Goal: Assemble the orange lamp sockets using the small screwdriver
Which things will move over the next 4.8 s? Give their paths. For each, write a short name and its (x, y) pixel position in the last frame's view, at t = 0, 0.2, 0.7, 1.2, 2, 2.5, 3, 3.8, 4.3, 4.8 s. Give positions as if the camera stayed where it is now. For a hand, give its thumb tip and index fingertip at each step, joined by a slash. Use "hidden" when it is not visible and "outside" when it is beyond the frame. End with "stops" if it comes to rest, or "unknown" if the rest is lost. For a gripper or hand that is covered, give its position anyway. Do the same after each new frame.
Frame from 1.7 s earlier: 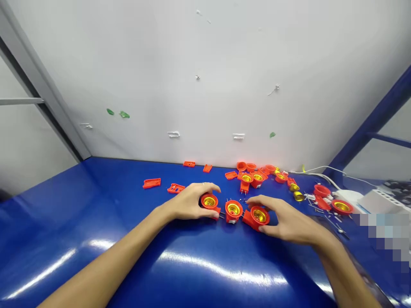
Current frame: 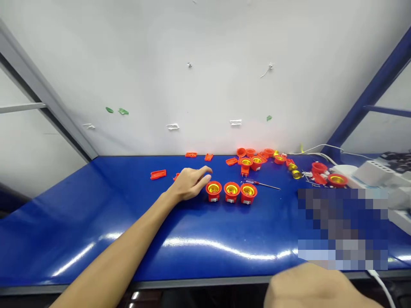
orange lamp socket with gold insert: (214, 191) (214, 191) (214, 191) (212, 187) (213, 185) (215, 188) (244, 226) (241, 221) stops
small red-handled screwdriver: (259, 184) (259, 184) (259, 184) (259, 184) (259, 184) (256, 173) (264, 194) (245, 203) stops
left hand: (210, 181)/(209, 174) (210, 179)/(208, 174) (209, 175)/(210, 175) (215, 195)/(215, 178) (220, 192)/(210, 184) (221, 195)/(209, 187) (252, 238)/(244, 222) (247, 230)/(240, 221) (246, 229)/(239, 221) (240, 224)/(241, 220)

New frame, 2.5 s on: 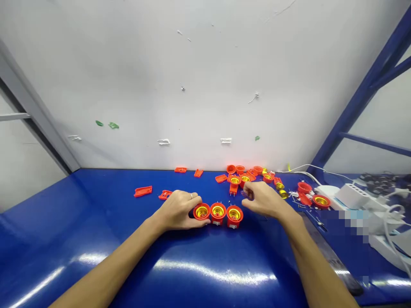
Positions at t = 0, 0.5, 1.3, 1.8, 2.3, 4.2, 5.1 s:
orange lamp socket with gold insert: (202, 212) (228, 259) (225, 253) (227, 251) (226, 251) hidden hidden
small red-handled screwdriver: (246, 194) (249, 223) (230, 230) (235, 229) (233, 229) hidden hidden
left hand: (208, 219)/(197, 209) (236, 274)/(229, 253) (232, 264)/(225, 252) (232, 261)/(225, 252) (225, 254)/(227, 250) unknown
right hand: (238, 193)/(239, 188) (250, 207)/(248, 211) (239, 226)/(231, 228) (239, 225)/(238, 230) (232, 219)/(227, 221) (219, 212)/(228, 204) (225, 208)/(230, 202)

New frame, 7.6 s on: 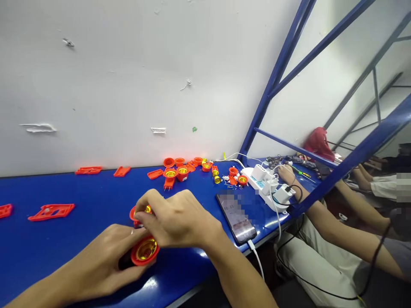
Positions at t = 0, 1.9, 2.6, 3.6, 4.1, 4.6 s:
orange lamp socket with gold insert: (145, 251) (135, 246) (140, 263) (138, 241) (143, 259) (144, 250)
small red-handled screwdriver: hidden (159, 222) (137, 245) (163, 260) (160, 260) (169, 251)
left hand: (146, 253)/(151, 250) (138, 255)/(146, 246) (143, 275)/(138, 258) (135, 256)/(147, 247) (142, 255)/(143, 249) (140, 253)/(152, 238)
right hand: (137, 217)/(140, 208) (137, 218)/(131, 208) (143, 231)/(134, 231) (170, 262)/(161, 265) (164, 254)/(164, 265) (170, 248)/(165, 243)

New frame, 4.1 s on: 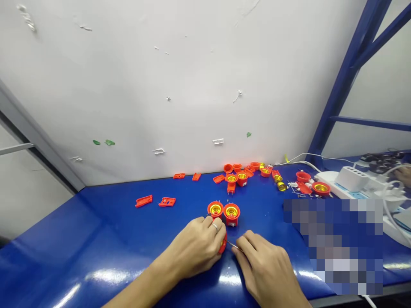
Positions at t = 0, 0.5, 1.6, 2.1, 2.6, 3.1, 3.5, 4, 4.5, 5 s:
orange lamp socket with gold insert: (222, 243) (222, 236) (217, 234) (216, 221) (217, 223) (215, 220) (219, 220) (220, 223) (220, 226) (220, 228)
small red-handled screwdriver: (236, 248) (244, 243) (242, 242) (247, 230) (248, 232) (242, 233) (245, 240) (246, 236) (237, 233) (237, 234)
left hand: (221, 240)/(221, 235) (219, 237)/(226, 227) (220, 241)/(224, 223) (216, 226)/(225, 220) (216, 229)/(226, 214) (214, 227)/(224, 212) (211, 223)/(226, 227) (222, 232)/(225, 216) (223, 237)/(226, 221) (222, 237)/(226, 221)
right hand: (240, 244)/(240, 255) (244, 240)/(238, 235) (244, 237)/(246, 252) (249, 230)/(242, 225) (251, 225)/(247, 207) (244, 233)/(238, 218) (245, 241)/(239, 239) (247, 240)/(246, 238) (236, 234)/(232, 237) (236, 234)/(231, 238)

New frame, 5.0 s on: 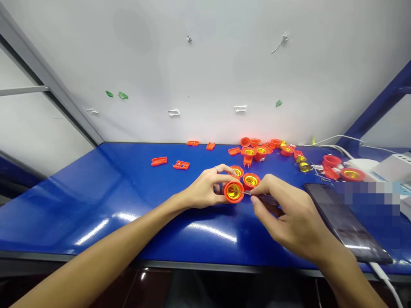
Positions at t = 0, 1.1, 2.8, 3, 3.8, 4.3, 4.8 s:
orange lamp socket with gold insert: (234, 192) hidden (246, 211) (244, 210) (238, 207) (239, 204) (238, 203)
small red-handled screwdriver: (259, 198) hidden hidden hidden (234, 187) (236, 181) (239, 182)
right hand: (257, 197)/(252, 201) (236, 176)/(244, 186) unknown

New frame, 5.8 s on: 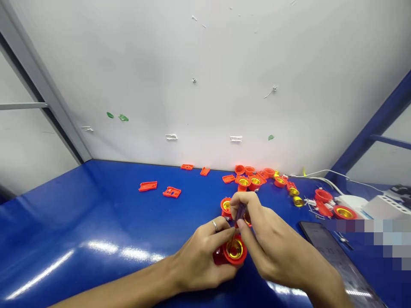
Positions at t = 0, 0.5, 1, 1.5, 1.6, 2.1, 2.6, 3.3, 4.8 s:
orange lamp socket with gold insert: (234, 251) (235, 250) (235, 250) (234, 250) (234, 249) (234, 250) (235, 249) (231, 237) (229, 227)
small red-handled screwdriver: (239, 224) (244, 220) (239, 224) (240, 222) (241, 220) (240, 221) (237, 226) (248, 221) (256, 204)
left hand: (232, 260)/(242, 249) (233, 261)/(246, 244) (234, 261)/(246, 240) (231, 259)/(242, 246) (231, 259)/(243, 244) (230, 259)/(243, 247) (234, 260)/(243, 245) (231, 245)/(242, 218) (227, 230)/(240, 215)
right hand: (242, 224)/(231, 215) (241, 215)/(233, 209) (247, 223)/(236, 221) (246, 219)/(235, 220) (246, 219)/(237, 220) (245, 221)/(235, 220) (239, 216)/(232, 212) (251, 206)/(243, 191) (253, 197)/(246, 188)

